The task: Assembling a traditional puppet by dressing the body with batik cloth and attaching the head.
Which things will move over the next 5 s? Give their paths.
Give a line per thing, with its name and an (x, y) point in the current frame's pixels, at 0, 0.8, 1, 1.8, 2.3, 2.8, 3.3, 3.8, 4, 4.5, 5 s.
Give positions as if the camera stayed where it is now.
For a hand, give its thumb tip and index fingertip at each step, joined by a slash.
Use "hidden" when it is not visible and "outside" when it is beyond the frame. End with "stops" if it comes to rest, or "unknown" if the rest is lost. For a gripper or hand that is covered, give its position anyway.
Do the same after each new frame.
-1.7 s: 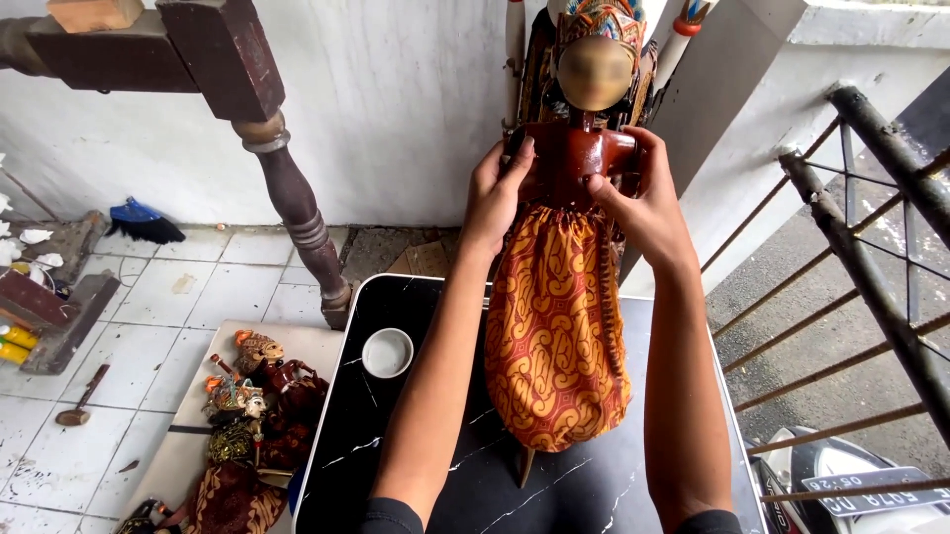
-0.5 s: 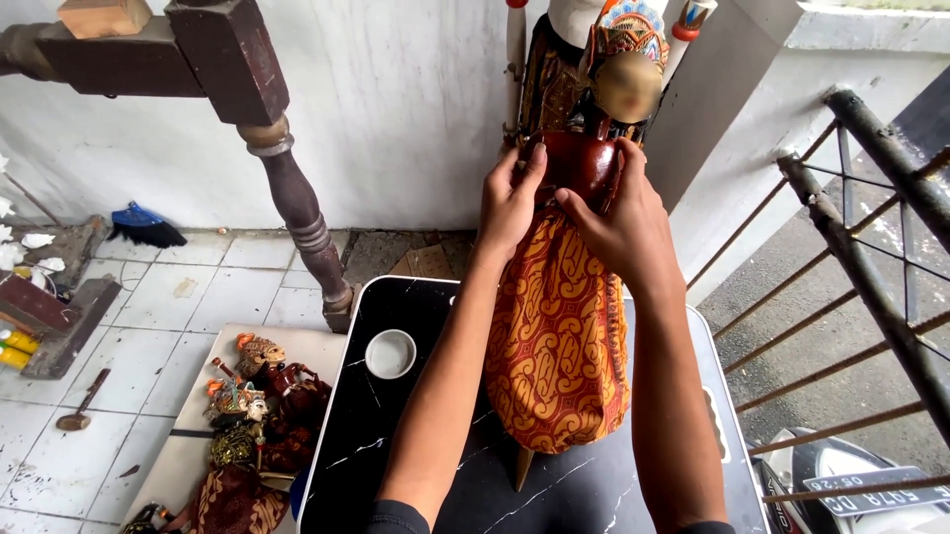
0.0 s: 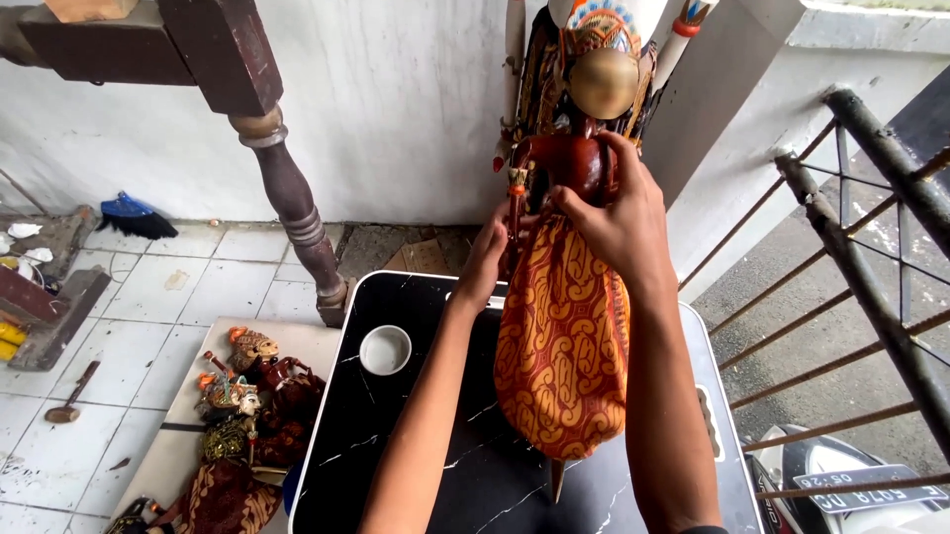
wooden puppet with orange batik skirt: (572, 252) (585, 220) (580, 210) (593, 218) (577, 244) (566, 241) (519, 248) (441, 247) (434, 243) (413, 242) (334, 230)
left hand: (505, 223)/(526, 193) (502, 312)/(526, 294) (500, 331)/(521, 308) (460, 323)/(471, 314) (586, 101)/(583, 104) (541, 107)/(543, 134) (483, 105)/(497, 121) (375, 114)/(394, 105) (369, 119)/(382, 117) (357, 141)/(359, 93) (256, 133)/(260, 107)
right hand: (557, 190)/(601, 132) (594, 151)/(646, 102) (601, 154)/(657, 98) (616, 151)/(679, 100) (583, 176)/(654, 121) (575, 217)/(612, 176) (554, 176)/(600, 134) (439, 196)/(507, 111) (431, 194)/(508, 106) (426, 189)/(501, 109) (334, 175)/(404, 91)

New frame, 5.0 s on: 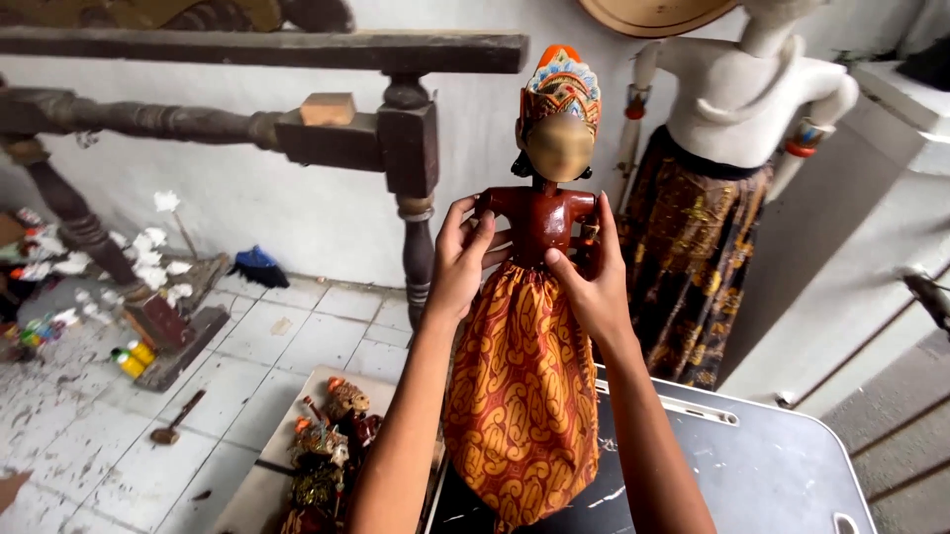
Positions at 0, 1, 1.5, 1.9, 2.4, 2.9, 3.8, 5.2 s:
wooden puppet with orange batik skirt: (530, 294) (336, 306) (240, 371) (219, 421) (242, 459) (271, 477) (287, 490) (294, 498)
left hand: (487, 216)/(485, 198) (272, 242)/(273, 225) (201, 328)/(195, 314) (187, 402)/(182, 390) (206, 441)/(203, 434) (243, 459)/(239, 458) (267, 472)/(256, 470) (273, 471)/(273, 465)
right hand: (548, 251)/(606, 194) (332, 262)/(373, 203) (249, 342)/(285, 291) (223, 402)/(250, 358) (249, 432)/(269, 399) (273, 451)/(288, 428) (283, 473)/(299, 438) (298, 482)/(311, 470)

